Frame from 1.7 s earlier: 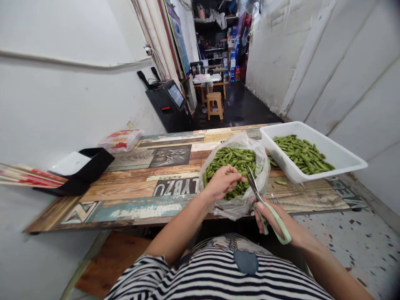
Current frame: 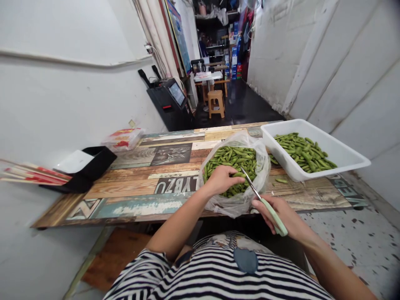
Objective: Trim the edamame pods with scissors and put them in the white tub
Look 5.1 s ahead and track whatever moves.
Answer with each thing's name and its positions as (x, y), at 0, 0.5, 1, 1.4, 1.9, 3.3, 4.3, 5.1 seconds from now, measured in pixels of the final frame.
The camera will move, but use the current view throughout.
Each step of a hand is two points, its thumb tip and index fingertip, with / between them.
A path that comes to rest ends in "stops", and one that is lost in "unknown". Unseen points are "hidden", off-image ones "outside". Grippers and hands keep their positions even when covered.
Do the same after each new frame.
handful of edamame pods: (237, 174) (234, 172) (221, 170) (225, 173) (228, 174) (235, 174) (225, 176) (232, 179)
left hand: (246, 179)/(235, 182) (244, 169)/(238, 174) (224, 162)/(224, 163) (231, 177)/(225, 177) (235, 179)/(231, 177) (245, 179)/(236, 178) (231, 171)/(227, 171) (236, 181)/(235, 180)
right hand: (252, 202)/(261, 214) (253, 198)/(259, 217) (249, 200)/(255, 212) (250, 199)/(254, 211) (250, 203)/(253, 211) (249, 200)/(257, 215) (248, 200)/(255, 213) (250, 211)/(259, 221)

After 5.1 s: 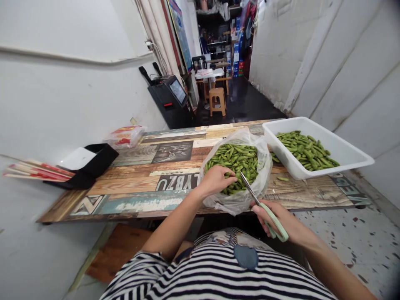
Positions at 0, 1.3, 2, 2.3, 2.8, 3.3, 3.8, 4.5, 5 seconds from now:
scissors with pale green handles: (259, 203) (261, 202) (260, 198) (259, 198) (258, 200) (282, 215) (273, 201) (260, 199) (257, 197)
handful of edamame pods: (233, 177) (234, 180) (235, 177) (242, 176) (240, 163) hidden hidden hidden hidden
left hand: (237, 179)/(236, 178) (241, 185)/(239, 186) (240, 178)/(236, 176) (243, 175)/(236, 174) (247, 155)/(246, 152) (315, 113)/(309, 107) (244, 177)/(244, 177) (244, 181)/(241, 183) (243, 177)/(235, 174)
right hand: (251, 208)/(260, 219) (254, 208)/(250, 207) (255, 199)/(256, 212) (254, 199)/(257, 216) (249, 203)/(257, 216) (277, 214)/(267, 216) (267, 201)/(259, 202) (251, 205)/(258, 215) (249, 201)/(252, 210)

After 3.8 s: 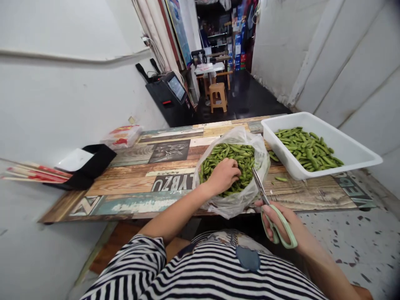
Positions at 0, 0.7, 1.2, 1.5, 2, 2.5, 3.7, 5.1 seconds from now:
scissors with pale green handles: (268, 204) (254, 202) (252, 200) (249, 208) (247, 202) (265, 194) (256, 200) (252, 200)
handful of edamame pods: hidden (233, 178) (228, 176) (225, 171) (233, 182) (217, 168) (233, 172) hidden
left hand: (239, 178)/(240, 178) (238, 183)/(235, 185) (237, 179)/(229, 176) (228, 164)/(223, 169) (238, 172)/(232, 181) (221, 165)/(223, 166) (239, 171)/(236, 174) (228, 187)/(224, 186)
right hand: (261, 204)/(254, 205) (245, 208)/(252, 219) (242, 204)/(246, 213) (241, 210)/(248, 228) (236, 205)/(244, 217) (259, 194)/(254, 198) (250, 200)/(249, 212) (249, 198)/(246, 219)

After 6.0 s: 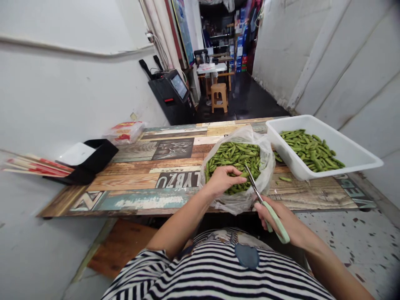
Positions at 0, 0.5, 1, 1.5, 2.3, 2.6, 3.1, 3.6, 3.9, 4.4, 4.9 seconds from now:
handful of edamame pods: (241, 175) (241, 177) (243, 177) (219, 170) (230, 168) (239, 175) (237, 178) (243, 179) (242, 183) (233, 159) (240, 167)
left hand: (249, 180)/(242, 177) (248, 179)/(243, 179) (247, 174)/(240, 177) (219, 164)/(220, 167) (235, 159)/(234, 165) (245, 173)/(240, 176) (246, 184)/(241, 183) (244, 176)/(238, 174) (243, 179)/(239, 175) (238, 162)/(235, 161) (244, 172)/(238, 173)

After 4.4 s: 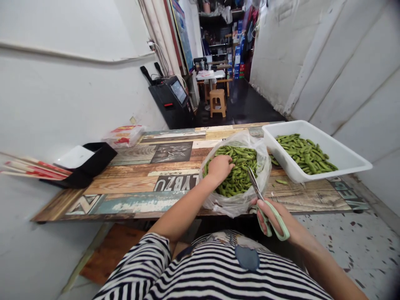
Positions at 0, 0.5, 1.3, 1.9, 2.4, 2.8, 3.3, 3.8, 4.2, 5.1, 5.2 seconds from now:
handful of edamame pods: (231, 162) (237, 170) (235, 178) (241, 178) (216, 170) (226, 168) (236, 176) (239, 172) (238, 183) (242, 170) (241, 172)
left hand: (235, 164)/(233, 164) (241, 174)/(236, 175) (241, 183)/(238, 184) (247, 173)/(240, 177) (225, 164)/(222, 168) (229, 169)/(227, 170) (243, 181)/(237, 183) (241, 170)/(233, 172) (245, 177)/(238, 180) (247, 173)/(243, 175) (246, 176)/(242, 178)
right hand: (255, 199)/(260, 214) (253, 200)/(257, 213) (251, 204)/(262, 215) (250, 200)/(255, 216) (251, 201)/(254, 212) (248, 203)/(253, 212) (248, 207)/(253, 214) (250, 201)/(254, 217) (247, 202)/(256, 216) (254, 201)/(260, 212) (252, 202)/(258, 211)

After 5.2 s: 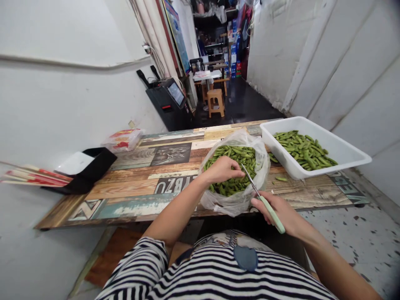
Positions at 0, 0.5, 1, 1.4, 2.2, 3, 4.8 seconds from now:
scissors with pale green handles: (260, 197) (258, 197) (258, 195) (257, 197) (271, 212) (273, 187) hidden
handful of edamame pods: (239, 171) (229, 169) (236, 172) (238, 176) hidden hidden hidden
left hand: (244, 175)/(241, 177) (239, 176)/(235, 174) (244, 171)/(236, 175) (247, 177)/(239, 180) (311, 108)/(309, 118) unknown
right hand: (251, 201)/(258, 210) (250, 199)/(256, 212) (252, 194)/(255, 213) (250, 199)/(257, 216) (265, 213)/(261, 221) (263, 187)/(261, 191) unknown

